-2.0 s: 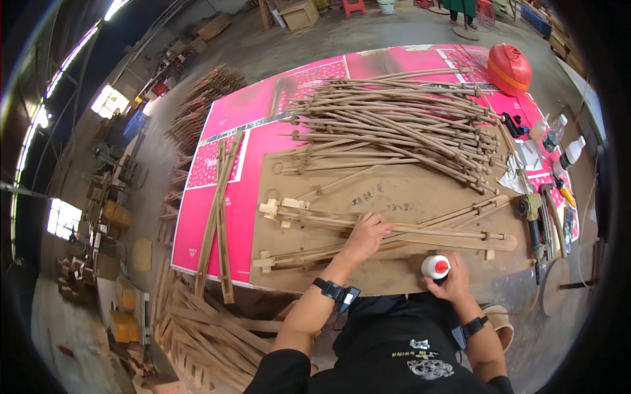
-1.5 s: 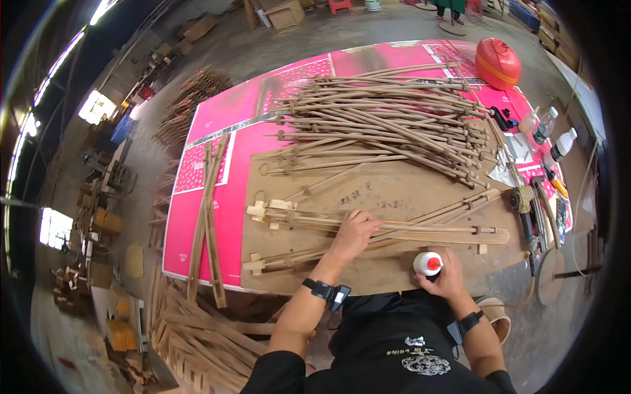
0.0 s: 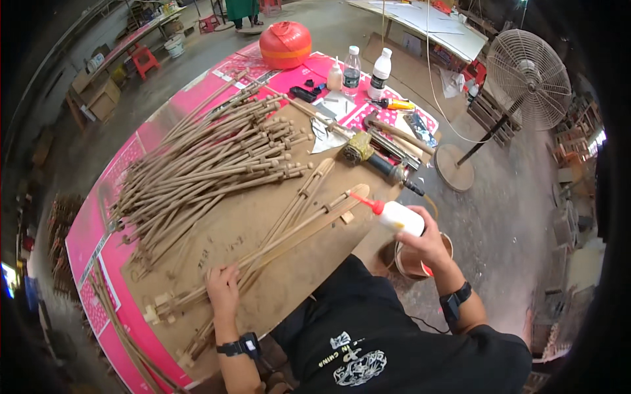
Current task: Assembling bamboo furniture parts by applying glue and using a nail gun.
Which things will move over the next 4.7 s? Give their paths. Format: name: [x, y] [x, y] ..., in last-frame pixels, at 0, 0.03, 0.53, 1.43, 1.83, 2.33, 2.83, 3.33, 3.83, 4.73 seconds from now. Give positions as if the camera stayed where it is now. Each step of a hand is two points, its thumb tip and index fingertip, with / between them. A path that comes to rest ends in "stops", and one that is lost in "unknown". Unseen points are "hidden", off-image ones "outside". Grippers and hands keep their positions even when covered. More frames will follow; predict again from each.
white glue bottle with red nozzle: [398, 217] [401, 216] [397, 212] [388, 211] [379, 216] [367, 221] [362, 225] [358, 232] [335, 262] [299, 278]
right hand: [392, 241]/[398, 215] [396, 239]/[403, 213] [405, 215]/[403, 201] [387, 218]/[397, 200] [373, 230]/[391, 202] [363, 233]/[376, 205] [368, 233]/[367, 211] [372, 241]/[358, 223] [346, 274]/[335, 255] [323, 282]/[295, 274]

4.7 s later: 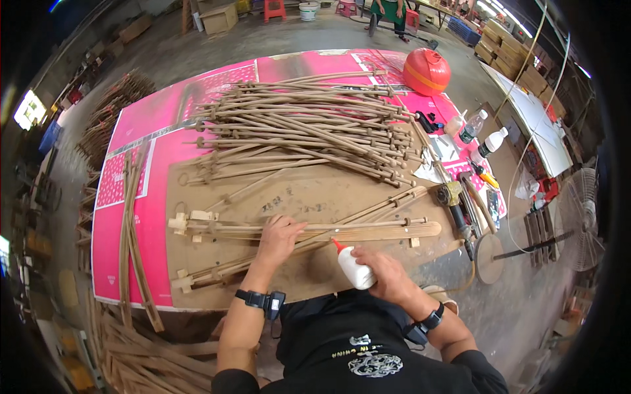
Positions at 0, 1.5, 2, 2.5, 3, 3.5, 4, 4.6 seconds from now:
white glue bottle with red nozzle: [354, 267] [230, 247] [227, 249] [335, 228] [416, 250] [431, 259] [382, 279] [349, 266]
right hand: [368, 282]/[358, 261] [261, 253]/[236, 237] [257, 252]/[235, 241] [344, 241]/[347, 214] [438, 255]/[417, 240] [447, 265]/[418, 252] [368, 293]/[374, 260] [335, 281]/[345, 253]

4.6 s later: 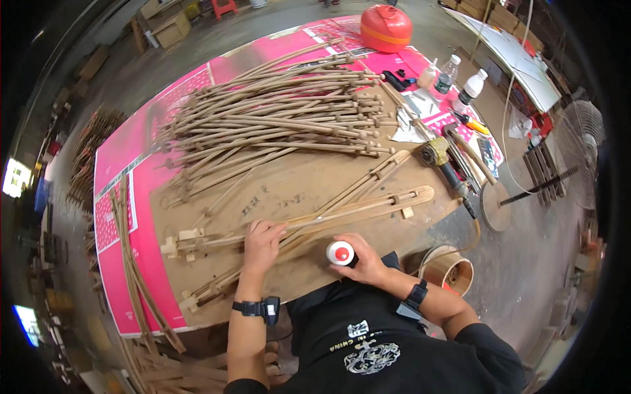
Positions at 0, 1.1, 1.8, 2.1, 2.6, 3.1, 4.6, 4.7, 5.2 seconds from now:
yellow and black pneumatic nail gun: [443, 164] [445, 152] [357, 198] [349, 201] [356, 199] [353, 202] [450, 172] [449, 171] [436, 171]
left hand: [281, 234]/[284, 226] [289, 230]/[291, 222] [291, 228]/[295, 220] [294, 230]/[297, 219] [293, 230]/[297, 221] [292, 230]/[297, 221] [302, 235]/[292, 215] [304, 239]/[294, 214] [296, 246]/[288, 216]
right hand: [333, 268]/[335, 239] [448, 166]/[451, 147] [366, 219]/[362, 204] [358, 220]/[357, 211] [365, 220]/[368, 213] [365, 223]/[359, 211] [454, 191]/[454, 180] [454, 192]/[454, 177] [439, 194]/[445, 169]

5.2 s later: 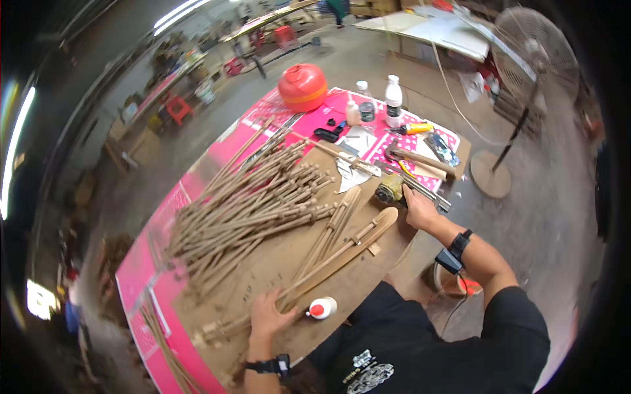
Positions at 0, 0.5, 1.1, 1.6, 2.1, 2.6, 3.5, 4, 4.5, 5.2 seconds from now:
crossed bamboo frame with rods: [291, 292] [261, 296] [253, 345] [266, 360] [297, 361] [326, 344] [346, 350] [377, 346] [338, 341] [305, 309]
left hand: [296, 311]/[281, 290] [271, 310]/[251, 285] [266, 363]/[238, 339] [280, 374]/[253, 358] [296, 378]/[276, 359] [324, 365]/[304, 345] [366, 294]/[361, 285] [378, 297]/[373, 289] [323, 282]/[320, 267] [289, 304]/[289, 295]
right hand: [411, 212]/[406, 187] [405, 215]/[401, 194] [363, 285]/[356, 260] [323, 306]/[313, 285] [354, 322]/[340, 303] [351, 337]/[342, 333] [346, 352]/[336, 322] [403, 323]/[391, 309] [462, 264]/[462, 263] [442, 275]/[442, 274]

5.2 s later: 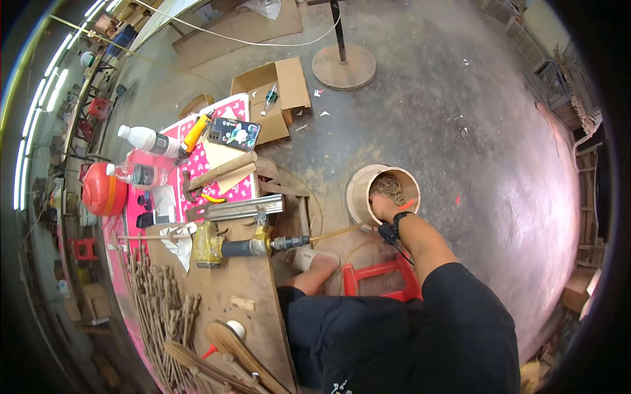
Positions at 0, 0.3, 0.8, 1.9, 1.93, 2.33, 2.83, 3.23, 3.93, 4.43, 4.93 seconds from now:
crossed bamboo frame with rods: [251, 383] [255, 383] [264, 382] [275, 391] [275, 391] outside outside outside outside outside outside
yellow rubber band: hidden hidden hidden [398, 180] [399, 179] [394, 181] [328, 281] [248, 353] hidden hidden hidden
left hand: outside/[233, 381] [233, 390]/[234, 377] [236, 389]/[240, 375] [243, 388]/[244, 371] [243, 388]/[244, 371] [240, 388]/[240, 371] [249, 390]/[248, 369] outside/[248, 375] outside/[268, 385] outside/[272, 379] outside/[266, 370]
right hand: [370, 207]/[370, 203] [375, 218]/[375, 214] [382, 192]/[382, 190] [399, 180]/[399, 172] [399, 180]/[399, 172] [402, 180]/[402, 174] [322, 267]/[318, 256] [251, 353]/[240, 340] outside [260, 368]/[265, 380] [249, 375]/[232, 360]

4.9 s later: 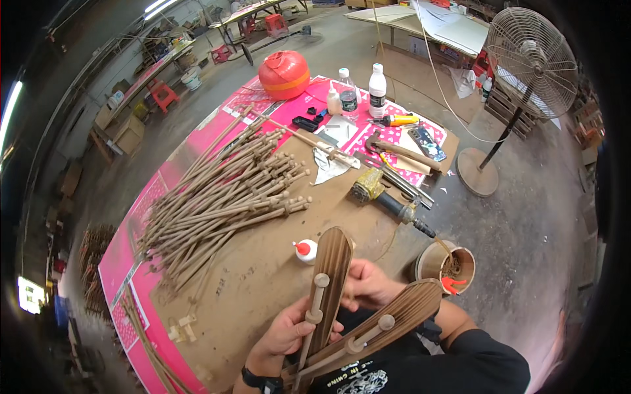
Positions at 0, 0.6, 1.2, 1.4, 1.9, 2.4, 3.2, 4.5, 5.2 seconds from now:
crossed bamboo frame with rods: [303, 373] [304, 373] [302, 375] [299, 375] [305, 375] [307, 374] [308, 355] [272, 313] [173, 328]
yellow rubber band: hidden [333, 294] [359, 300] [356, 295] [346, 293] [333, 286] [340, 269] hidden hidden
left hand: [308, 325]/[327, 302] [318, 325]/[335, 310] [317, 336]/[334, 317] [314, 339]/[332, 317] [332, 331]/[339, 317] [335, 320]/[338, 308] [327, 321]/[329, 310] [272, 392]/[240, 392] outside
right hand: [345, 286]/[321, 268] [354, 310]/[312, 285] [398, 291]/[393, 287] [401, 271]/[393, 279] [355, 236]/[363, 242] [342, 240]/[351, 234] [359, 280]/[365, 275] [298, 276]/[277, 252] [239, 359]/[212, 333]

